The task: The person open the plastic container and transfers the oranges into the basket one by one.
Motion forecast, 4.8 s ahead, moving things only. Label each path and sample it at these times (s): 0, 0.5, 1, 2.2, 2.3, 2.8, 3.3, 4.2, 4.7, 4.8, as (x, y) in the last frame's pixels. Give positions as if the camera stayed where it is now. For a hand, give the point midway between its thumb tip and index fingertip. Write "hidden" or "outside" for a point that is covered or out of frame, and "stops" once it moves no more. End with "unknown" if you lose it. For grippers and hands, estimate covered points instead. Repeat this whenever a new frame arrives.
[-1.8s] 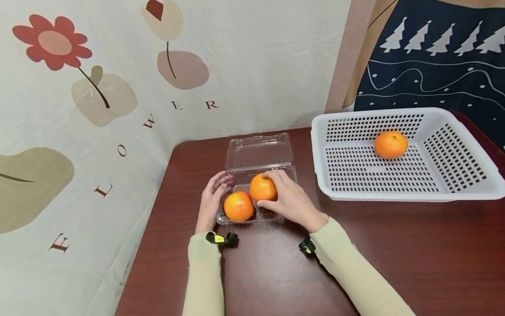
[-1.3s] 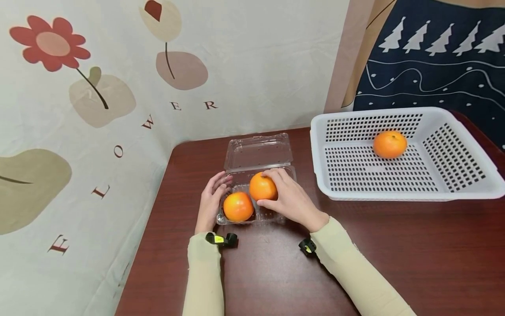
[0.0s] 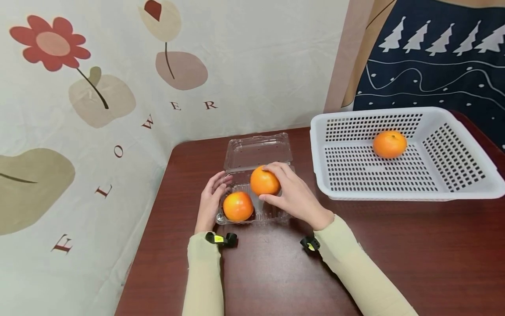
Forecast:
orange: (265, 181) (266, 180) (267, 179) (272, 173) (273, 173) (276, 170) (280, 167) (289, 163) (298, 159) (300, 157)
right hand: (254, 184) (255, 183) (256, 182) (261, 176) (262, 175) (264, 173) (269, 169) (279, 165) (288, 160) (290, 160)

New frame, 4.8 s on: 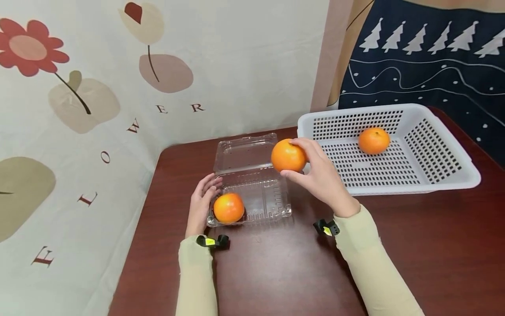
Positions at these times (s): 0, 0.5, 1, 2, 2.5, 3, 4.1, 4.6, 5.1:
orange: (289, 156) (302, 155) (313, 151) (339, 144) (357, 144) (369, 145) (401, 149) (406, 150) (406, 151)
right hand: (279, 159) (293, 156) (303, 151) (330, 144) (348, 145) (360, 143) (396, 148) (400, 145) (400, 145)

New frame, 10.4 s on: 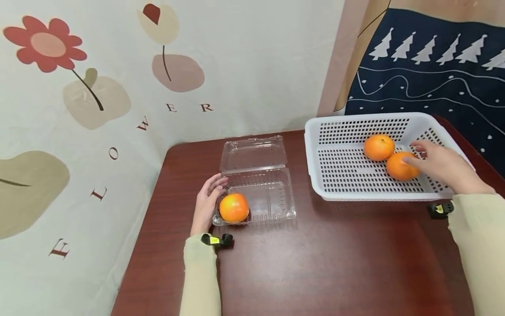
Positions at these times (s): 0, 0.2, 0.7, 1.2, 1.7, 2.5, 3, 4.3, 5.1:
right hand: (401, 149) (402, 142) (395, 134) (379, 136) (353, 140) (322, 147) (306, 151) (282, 162) (272, 166)

